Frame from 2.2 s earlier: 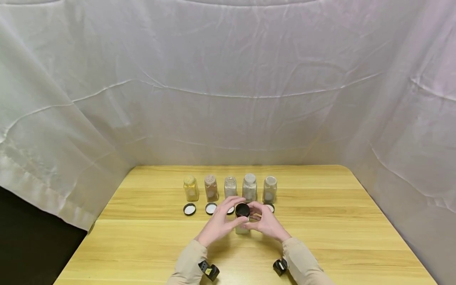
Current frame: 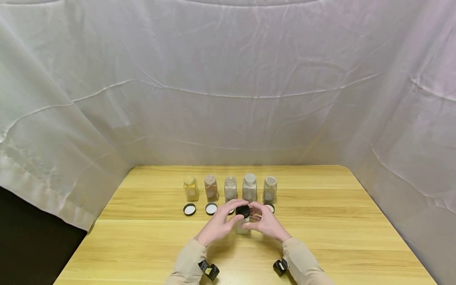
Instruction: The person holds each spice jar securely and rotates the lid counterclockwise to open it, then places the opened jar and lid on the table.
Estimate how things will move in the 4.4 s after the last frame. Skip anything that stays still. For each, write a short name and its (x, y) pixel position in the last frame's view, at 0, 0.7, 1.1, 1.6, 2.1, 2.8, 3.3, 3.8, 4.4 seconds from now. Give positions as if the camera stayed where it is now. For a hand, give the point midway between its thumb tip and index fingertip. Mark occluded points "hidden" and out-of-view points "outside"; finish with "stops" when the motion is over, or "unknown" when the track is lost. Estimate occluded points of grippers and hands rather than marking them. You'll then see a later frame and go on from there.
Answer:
glass jar of pale green spice: (242, 224) (242, 224) (242, 225) (242, 225) (243, 223) (256, 225) (278, 224) (291, 210) (291, 194)
black jar lid with white liner: (242, 211) (242, 211) (242, 211) (242, 211) (241, 207) (238, 209) (248, 221) (261, 224) (281, 216)
left hand: (248, 209) (249, 211) (250, 209) (249, 210) (247, 205) (246, 209) (255, 221) (268, 225) (284, 215)
right hand: (244, 218) (244, 218) (243, 218) (243, 218) (243, 219) (257, 222) (279, 221) (294, 208) (294, 190)

